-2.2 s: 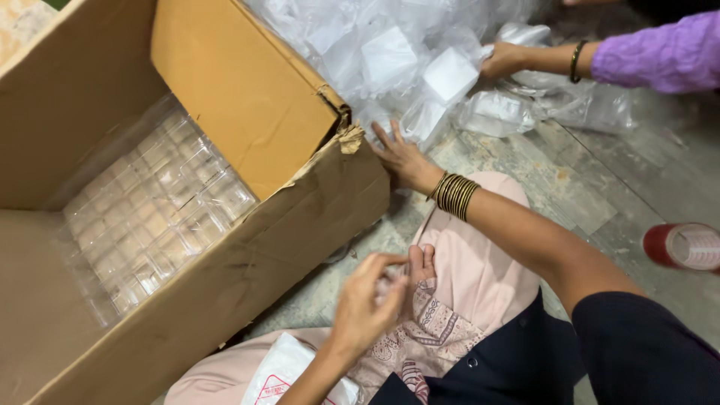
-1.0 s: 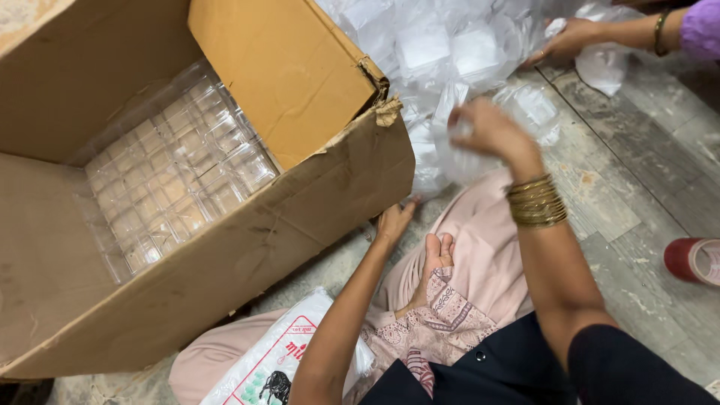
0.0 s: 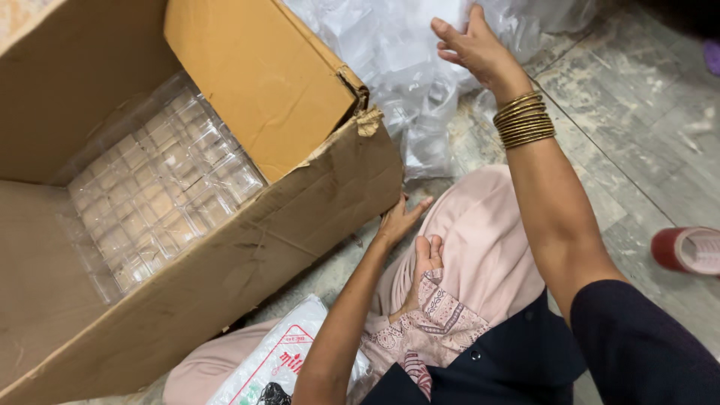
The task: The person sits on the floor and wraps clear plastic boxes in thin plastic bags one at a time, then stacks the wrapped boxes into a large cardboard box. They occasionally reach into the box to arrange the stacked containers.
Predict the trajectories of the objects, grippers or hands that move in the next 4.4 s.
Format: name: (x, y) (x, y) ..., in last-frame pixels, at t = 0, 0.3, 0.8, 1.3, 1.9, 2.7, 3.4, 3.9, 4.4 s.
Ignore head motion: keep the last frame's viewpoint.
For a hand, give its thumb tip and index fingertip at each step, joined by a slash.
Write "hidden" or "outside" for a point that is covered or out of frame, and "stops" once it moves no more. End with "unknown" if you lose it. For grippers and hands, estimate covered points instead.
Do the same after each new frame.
large open cardboard box: (174, 191) (174, 191) (174, 191) (174, 191) (166, 194) (178, 176) (189, 151) (151, 191) (143, 194)
bag-wrapped plastic box: (486, 110) (493, 107) (502, 34) hidden hidden hidden hidden hidden hidden
bag-wrapped plastic box: (428, 155) (429, 148) (465, 139) (450, 101) (438, 105) hidden hidden hidden hidden
left hand: (430, 200)/(403, 190) (448, 160)/(395, 141) (484, 162)/(439, 134) outside (245, 255)/(196, 243) (265, 244)/(229, 261) (275, 216)/(240, 234) (267, 237)/(264, 245) (198, 195)/(190, 189)
right hand: (433, 31)/(457, 7) (482, 109)/(513, 62) outside (471, 44)/(475, 29) (432, 131)/(454, 78) (342, 113)/(292, 79) outside (268, 26)/(294, 32) (273, 101)/(289, 53)

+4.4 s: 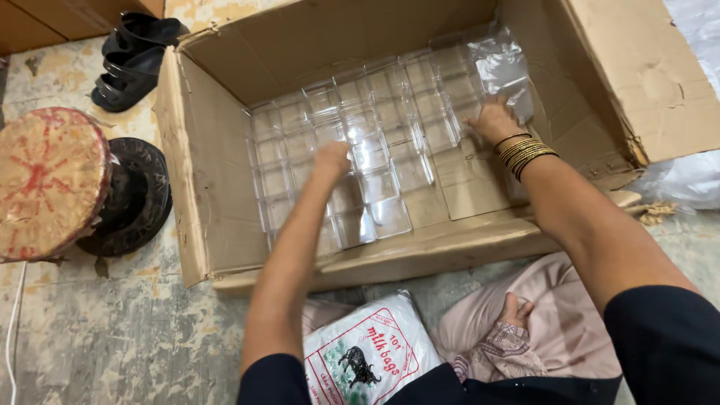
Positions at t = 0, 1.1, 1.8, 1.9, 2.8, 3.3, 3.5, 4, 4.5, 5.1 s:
clear plastic box: (379, 186) (379, 186) (356, 232) (352, 231) (424, 317) (441, 275) (442, 267) (446, 275) (444, 288) (448, 283)
clear plastic box: (411, 169) (411, 169) (399, 225) (396, 224) (462, 243) (476, 276) (473, 277) (470, 282) (463, 287) (473, 290)
left hand: (351, 159)/(346, 149) (394, 207)/(375, 168) (368, 232)/(364, 208) (366, 238)/(363, 212) (422, 316)/(431, 286) (443, 261)/(424, 233) (440, 253)/(424, 229) (437, 260)/(422, 245) (432, 315)/(439, 296) (343, 199)/(343, 170)
right hand: (456, 119)/(493, 87) (422, 150)/(448, 162) (408, 230)/(403, 201) (409, 235)/(403, 196) (502, 233)/(460, 186) (486, 275)/(487, 253) (488, 279)/(489, 256) (471, 308)/(478, 249) (462, 327)/(459, 257) (420, 158)/(410, 117)

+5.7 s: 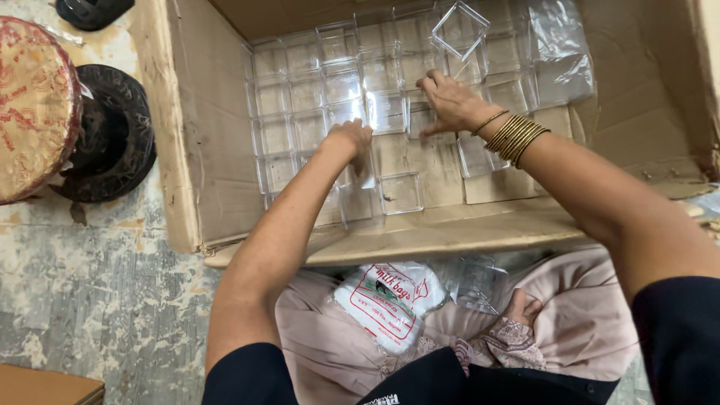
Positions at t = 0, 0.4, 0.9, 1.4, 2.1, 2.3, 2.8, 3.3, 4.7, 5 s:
clear plastic box: (345, 115) (345, 115) (347, 120) (356, 129) (499, 322) (492, 300) (479, 296) stops
clear plastic box: (387, 113) (387, 113) (391, 118) (390, 153) (586, 305) (531, 300) (521, 319) stops
clear plastic box: (481, 154) (481, 154) (481, 154) (481, 154) (481, 154) (481, 154) (481, 154) (481, 154) (481, 154) (466, 153)
clear plastic box: hidden hidden hidden hidden hidden hidden (324, 189) (312, 165) (318, 172) (311, 125)
thin clear plastic bag: (559, 52) (559, 52) (559, 52) (559, 52) (559, 52) (559, 52) (559, 52) (559, 21) (586, 54) (583, 93)
left hand: (361, 177)/(365, 137) (363, 175)/(366, 150) (343, 148)/(345, 99) (361, 154)/(348, 102) (488, 347)/(505, 287) (477, 325)/(491, 265) (308, 158)/(315, 147) (310, 186)/(311, 148) (310, 185)/(315, 151) (329, 132)/(304, 101)
right hand: (422, 138)/(420, 83) (425, 159)/(411, 100) (390, 130)/(399, 80) (395, 161)/(395, 118) (609, 341)/(607, 265) (540, 323)/(548, 277) (542, 269)/(548, 246) (535, 46)/(543, 42) (538, 122)/(553, 88) (485, 185)/(437, 142)

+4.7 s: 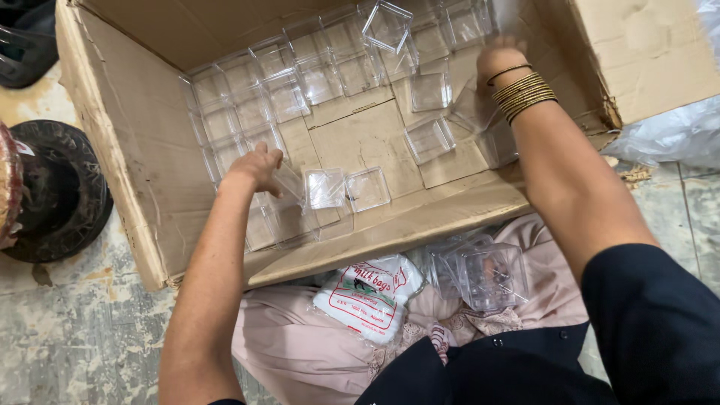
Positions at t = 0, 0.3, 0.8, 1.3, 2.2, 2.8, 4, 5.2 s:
clear plastic box: (429, 139) (419, 138) (560, 156) (505, 300) (525, 315) stops
clear plastic box: (283, 183) (263, 138) (468, 282) (462, 287) (462, 287) hidden hidden hidden
thin clear plastic bag: (504, 28) (507, 64) (507, 64) (507, 64) (497, 104) (536, 308) (522, 403) (496, 402)
left hand: (278, 198)/(276, 164) (281, 142)/(251, 116) (470, 275)/(446, 248) (412, 276)/(420, 253) (393, 279)/(390, 269) (499, 318)/(501, 306) (507, 391)/(501, 343) (490, 368)/(478, 358)
right hand: (478, 97)/(485, 65) (442, 165)/(391, 134) (550, 206)/(588, 114) (521, 329)/(479, 247) (533, 55)/(517, 47) (561, 358)/(556, 322) (534, 373)/(534, 361) (507, 378)/(501, 364)

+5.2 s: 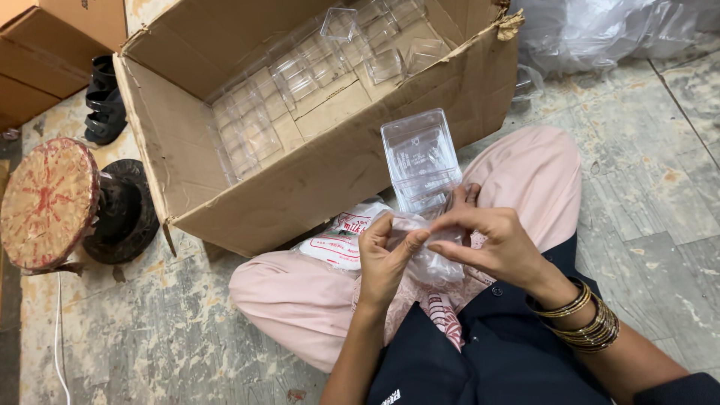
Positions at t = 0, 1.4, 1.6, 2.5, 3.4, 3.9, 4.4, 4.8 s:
printed packet of milk bags: (343, 239) (343, 239) (343, 239) (343, 239) (343, 239) (343, 239) (359, 239) (333, 288)
thin clear plastic bag: (425, 253) (443, 236) (445, 198) (438, 194) (464, 261) hidden hidden hidden
left hand: (425, 233)/(418, 231) (411, 231)/(416, 224) (426, 169)/(433, 159) (427, 165)/(436, 149) (432, 218)/(429, 205) (314, 258)/(317, 248) (350, 267)/(350, 240) (301, 339)/(308, 322)
right hand: (442, 239)/(437, 229) (480, 218)/(470, 199) (469, 190)/(472, 166) (458, 196)/(461, 155) (503, 221)/(485, 188) unknown

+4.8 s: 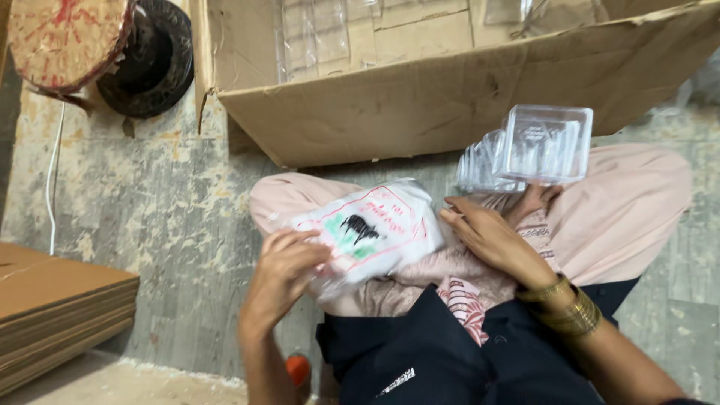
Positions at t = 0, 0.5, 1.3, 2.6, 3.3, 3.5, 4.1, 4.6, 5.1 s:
printed packet of milk bags: (362, 234) (332, 261) (335, 264) (340, 267) (274, 279) stops
bunch of thin white plastic bags: hidden hidden (381, 212) (411, 199) (446, 199) (428, 205) (369, 219) (379, 272) (403, 275)
left hand: (310, 270)/(323, 257) (325, 220)/(315, 196) (360, 206)/(363, 197) (400, 237)/(372, 200) (318, 226)/(338, 198) (324, 216)/(383, 209) (319, 230)/(323, 224) (366, 257)/(367, 245) (379, 253)/(360, 240)
right hand: (445, 220)/(444, 206) (403, 221)/(392, 198) (388, 207)/(390, 199) (406, 206)/(405, 198) (445, 193)/(437, 179) (445, 196)/(434, 180) (423, 213)/(418, 215) (383, 261)/(378, 251) (405, 267)/(409, 255)

